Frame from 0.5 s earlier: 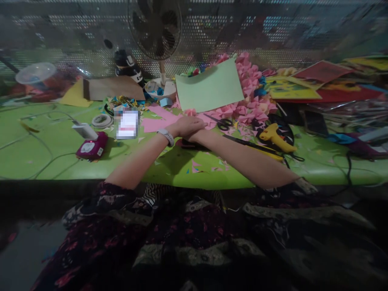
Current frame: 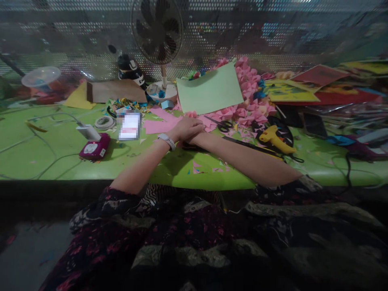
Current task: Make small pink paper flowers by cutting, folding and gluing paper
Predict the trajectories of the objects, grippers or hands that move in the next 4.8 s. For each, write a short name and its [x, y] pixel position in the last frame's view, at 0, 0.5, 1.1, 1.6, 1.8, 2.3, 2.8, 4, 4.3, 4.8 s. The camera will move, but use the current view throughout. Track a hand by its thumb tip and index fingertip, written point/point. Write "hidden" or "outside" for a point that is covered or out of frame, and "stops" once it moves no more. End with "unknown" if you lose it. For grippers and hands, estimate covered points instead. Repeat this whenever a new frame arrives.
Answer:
pink folded paper flower: hidden hidden [179, 128] [181, 117] [180, 118] [179, 119] [180, 122] [183, 125] [182, 124] [180, 123]

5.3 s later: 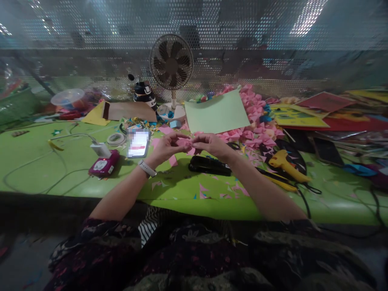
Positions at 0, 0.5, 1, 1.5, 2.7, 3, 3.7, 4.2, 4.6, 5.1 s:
pink folded paper flower: [188, 145] [186, 142] [190, 142] [190, 143] [191, 141] [188, 142] [186, 143] [186, 140] [187, 138] [187, 136]
left hand: [191, 149]/[188, 137] [184, 136]/[181, 131] [186, 142]/[186, 135] [185, 142]/[185, 138] [187, 143]/[187, 136] [188, 142]/[185, 135] [187, 142]/[184, 129] [186, 141]/[186, 136] [181, 136]/[183, 133] [181, 135]/[182, 130]
right hand: [190, 146]/[190, 145] [189, 145]/[190, 144] [192, 141]/[194, 143] [191, 142]/[192, 144] [193, 143]/[191, 133] [194, 142]/[186, 139] [190, 145]/[182, 139] [192, 141]/[185, 138] [192, 140]/[188, 138] [192, 139]/[191, 136]

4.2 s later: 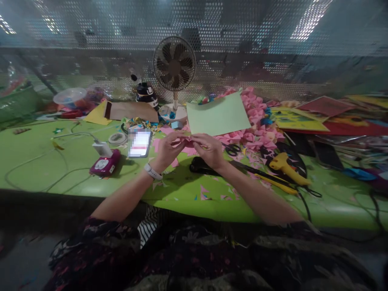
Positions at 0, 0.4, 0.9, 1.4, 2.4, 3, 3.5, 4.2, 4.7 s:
left hand: [187, 142]/[187, 137] [183, 137]/[185, 134] [183, 136]/[184, 131] [187, 141]/[187, 138] [188, 142]/[189, 138] [187, 146]/[190, 146] [187, 145]/[186, 150] [186, 146]/[189, 147] [186, 157]/[189, 135]
right hand: [194, 142]/[187, 139] [194, 141]/[190, 139] [194, 140]/[193, 138] [196, 139]/[192, 133] [197, 140]/[195, 135] [196, 143]/[190, 142] [194, 145]/[190, 145] [193, 146]/[190, 144] [189, 161]/[185, 130]

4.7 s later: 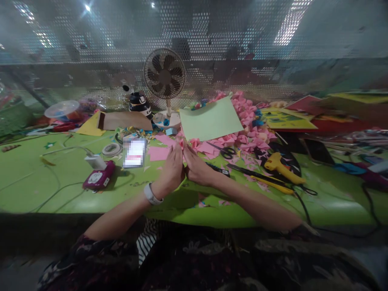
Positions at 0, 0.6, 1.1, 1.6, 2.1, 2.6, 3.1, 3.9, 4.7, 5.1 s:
pink folded paper flower: [182, 145] [185, 145] [189, 145] [189, 148] [191, 150] [189, 149] stops
right hand: [184, 168]/[179, 138] [187, 167]/[180, 136] [185, 170]/[179, 137] [180, 186]/[173, 147] [188, 155]/[187, 159] [192, 151]/[187, 154] [190, 151]/[186, 149] [188, 151]/[187, 144] [186, 149]/[189, 144] [187, 153]/[186, 143]

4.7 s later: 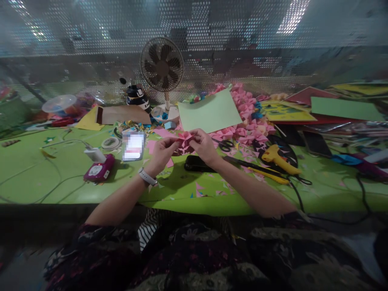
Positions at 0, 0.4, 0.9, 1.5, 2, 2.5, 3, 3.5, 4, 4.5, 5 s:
pink folded paper flower: [185, 140] [183, 140] [171, 135] [163, 134] [177, 147] [177, 147] [177, 147] [177, 147] hidden hidden hidden
small folded pink paper square: [170, 163] [170, 163] [170, 163] [170, 163] [168, 161] [168, 163] [173, 150] [172, 142] [185, 144] [186, 142] [172, 132]
black-handled scissors: [222, 145] [222, 145] [222, 145] [222, 145] [222, 145] [222, 145] [221, 144] [214, 139] [204, 133] [196, 137] [198, 145]
left hand: [183, 141]/[181, 142] [182, 140]/[179, 143] [173, 136]/[172, 139] [168, 136]/[168, 138] [167, 162]/[164, 156] [166, 162]/[165, 160] [173, 153]/[174, 145] [177, 143]/[175, 142] [189, 151]/[187, 154] [191, 148]/[189, 150] [182, 138]/[180, 140]
right hand: [184, 140]/[187, 136] [185, 145]/[184, 135] [207, 126]/[208, 125] [201, 143]/[202, 144] [209, 136]/[210, 135] [235, 146]/[236, 144] [227, 149]/[229, 147] unknown

